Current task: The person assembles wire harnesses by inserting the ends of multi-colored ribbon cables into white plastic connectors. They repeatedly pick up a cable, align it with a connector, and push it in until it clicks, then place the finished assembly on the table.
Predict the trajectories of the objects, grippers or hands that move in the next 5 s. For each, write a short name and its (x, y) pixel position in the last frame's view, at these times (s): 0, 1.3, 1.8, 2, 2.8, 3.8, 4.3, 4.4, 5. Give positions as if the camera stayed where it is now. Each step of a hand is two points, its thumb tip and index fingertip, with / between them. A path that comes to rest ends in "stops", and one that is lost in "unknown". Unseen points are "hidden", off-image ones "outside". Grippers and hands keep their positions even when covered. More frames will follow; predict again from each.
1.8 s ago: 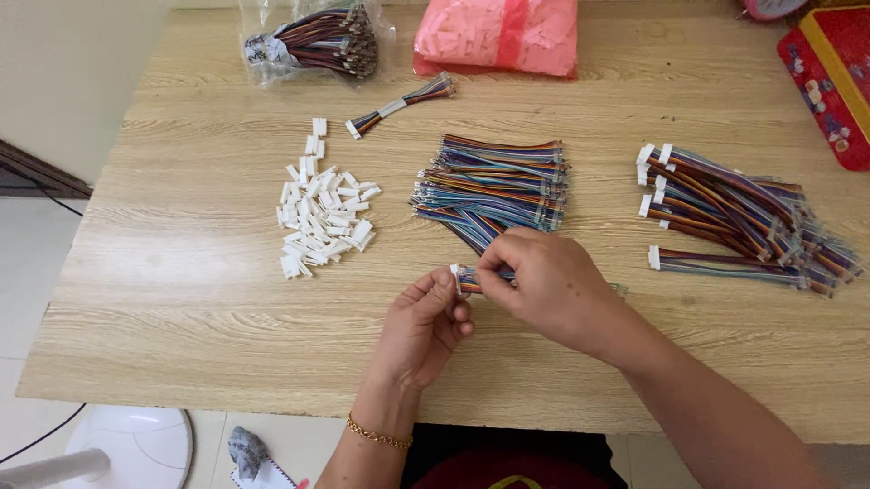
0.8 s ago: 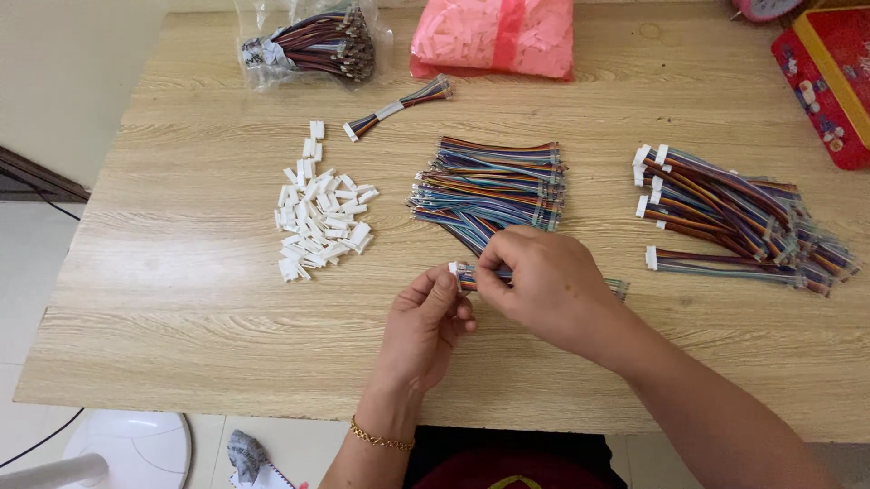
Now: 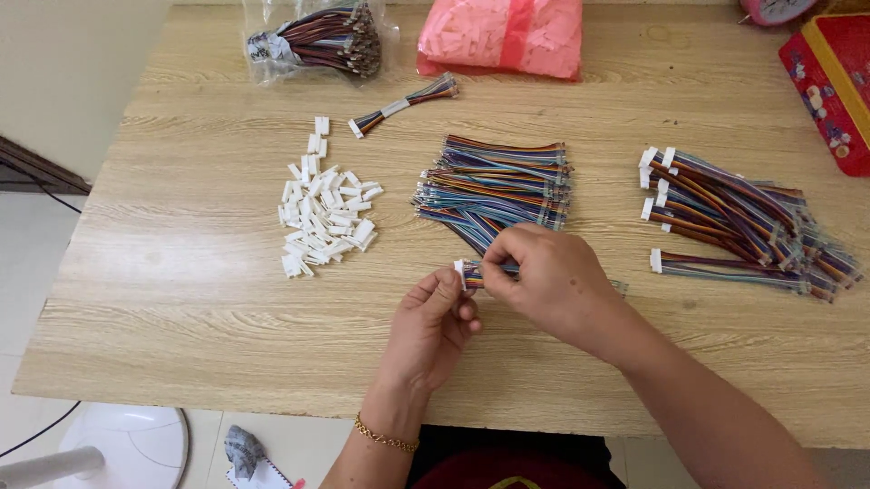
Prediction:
left hand: (448, 274)/(464, 277) (447, 269)/(462, 277) (445, 268)/(462, 279) (445, 269)/(464, 279) (452, 273)/(468, 278) (460, 277)/(472, 269) (458, 277)/(470, 273) (461, 279)/(473, 275) (466, 283)/(475, 275)

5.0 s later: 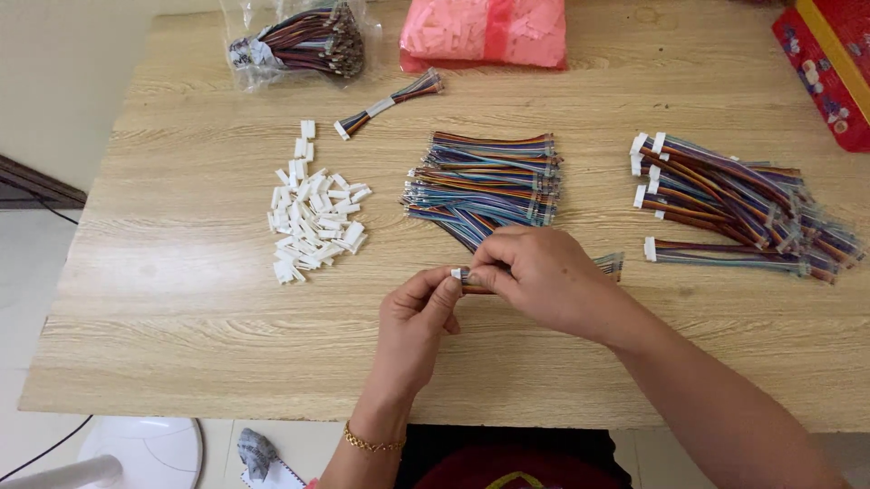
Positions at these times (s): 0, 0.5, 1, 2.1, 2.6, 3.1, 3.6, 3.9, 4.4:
multi-colored ribbon cable: (493, 141) (493, 141) (493, 141) (486, 148) (486, 152) (482, 155) (494, 148) (484, 137) (414, 208)
left hand: (455, 282)/(464, 273) (451, 281)/(464, 278) (454, 281)/(465, 278) (453, 288)/(455, 267) (465, 297)/(471, 278) (477, 304)/(482, 286) (484, 302)/(490, 284) (474, 262)/(477, 237) (457, 235)/(467, 231)
right hand: (470, 280)/(481, 271) (470, 282)/(479, 276) (473, 283)/(481, 282) (545, 133)/(549, 123) (527, 158)/(542, 148) (519, 168)/(535, 149) (530, 166)/(540, 152) (540, 153)/(529, 179) (494, 216)/(477, 238)

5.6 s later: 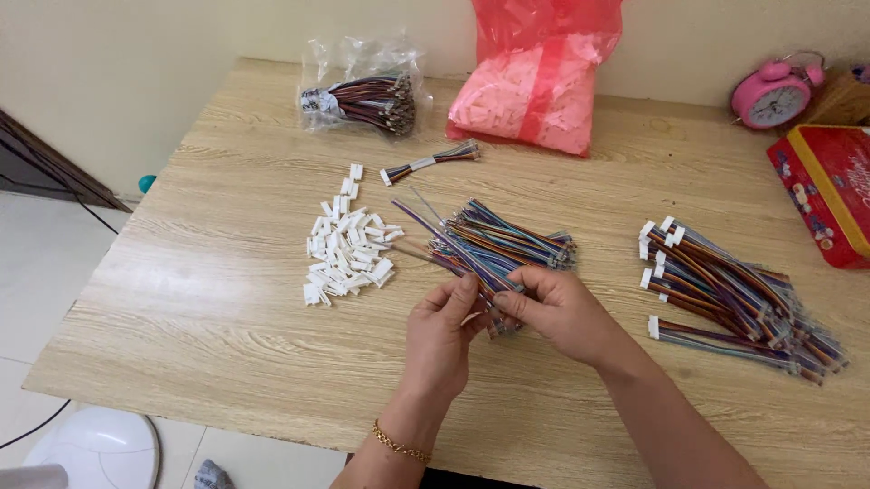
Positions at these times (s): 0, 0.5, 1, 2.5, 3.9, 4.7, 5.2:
multi-colored ribbon cable: (462, 261) (454, 268) (448, 267) (480, 293) (481, 299) (479, 304) (482, 307)
right hand: (501, 298)/(497, 303) (501, 302)/(498, 306) (502, 307)/(499, 310) (482, 294)/(473, 296) (488, 297)/(488, 303) (485, 305)/(490, 304) (490, 301)/(489, 312)

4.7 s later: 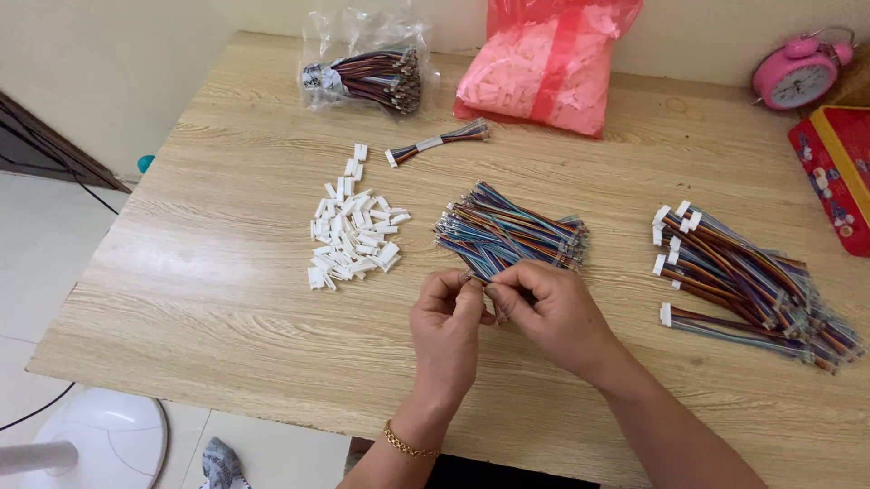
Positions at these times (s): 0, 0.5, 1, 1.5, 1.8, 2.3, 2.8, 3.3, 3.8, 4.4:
multi-colored ribbon cable: (487, 291) (490, 293) (492, 292) (491, 294) (489, 290) (490, 290) (496, 299) (516, 317) (473, 305) (450, 302)
left hand: (475, 282)/(477, 285) (471, 275)/(484, 275) (477, 282)/(484, 279) (474, 283)/(480, 284) (469, 283)/(476, 283) (469, 281)/(477, 284) (476, 280)/(486, 289) (475, 291)/(493, 300) (461, 301)/(469, 308) (440, 295)/(445, 297)
right hand: (493, 292)/(498, 290) (499, 288)/(497, 298) (501, 287)/(499, 294) (500, 288)/(500, 295) (500, 292)/(498, 298) (501, 292)/(502, 296) (503, 297)/(500, 305) (511, 308)/(506, 315) (479, 316)/(477, 312) (457, 308)/(456, 308)

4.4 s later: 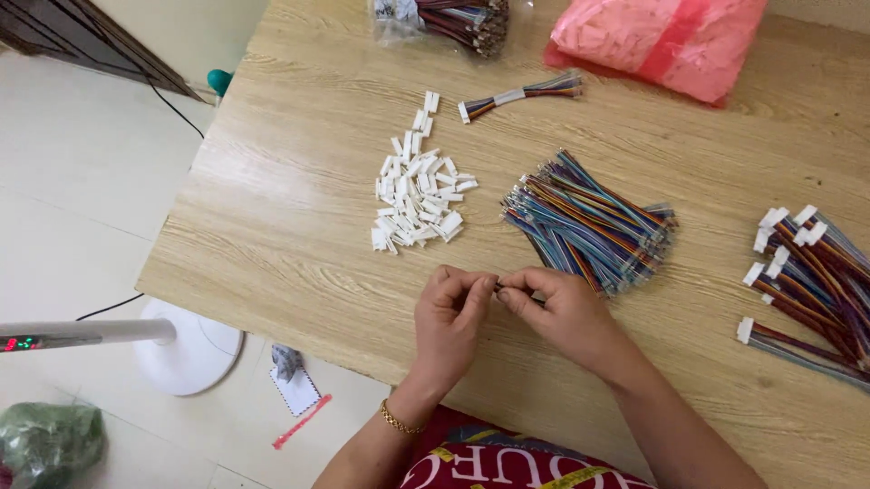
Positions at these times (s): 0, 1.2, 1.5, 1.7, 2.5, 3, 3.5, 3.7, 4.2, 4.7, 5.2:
multi-colored ribbon cable: (498, 288) (548, 295) (550, 295) (551, 297) (553, 296) (561, 289) stops
white plastic connector: hidden (479, 246) (497, 253) (497, 255) (498, 263) (498, 269) stops
left hand: (487, 282)/(492, 282) (477, 258)/(477, 244) (489, 262)/(497, 240) (497, 276)/(505, 251) (507, 289)/(515, 255) (486, 269)/(496, 248) (491, 274)/(500, 250) (492, 276)/(501, 253) (493, 278)/(499, 256) stops
right hand: (505, 295)/(502, 291) (530, 281)/(529, 285) (532, 282)/(532, 284) (535, 280)/(534, 284) (532, 282)/(527, 287) (533, 293)/(538, 295) stops

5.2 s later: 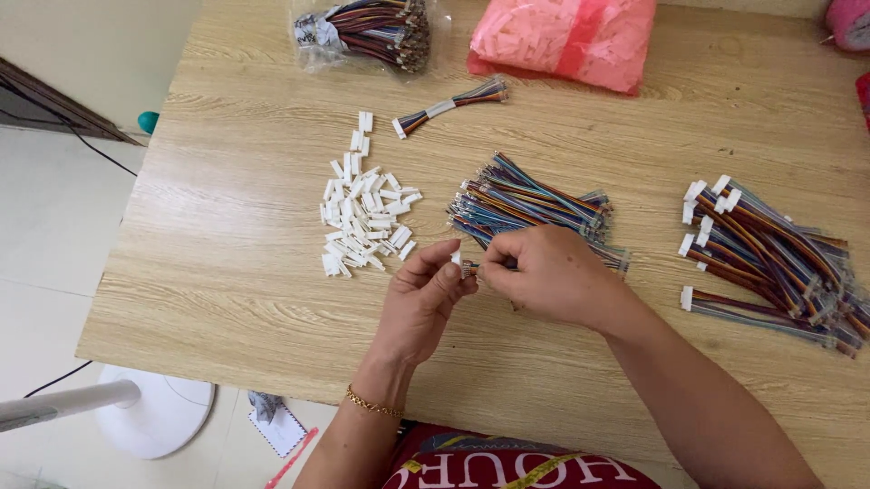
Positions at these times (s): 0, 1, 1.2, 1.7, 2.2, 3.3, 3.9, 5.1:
left hand: (450, 268)/(454, 246) (448, 268)/(452, 245) (449, 269)/(452, 247) (446, 269)/(449, 247) (451, 268)/(456, 250) (465, 270)/(471, 264) (468, 269)/(476, 264) (459, 262)/(469, 259)

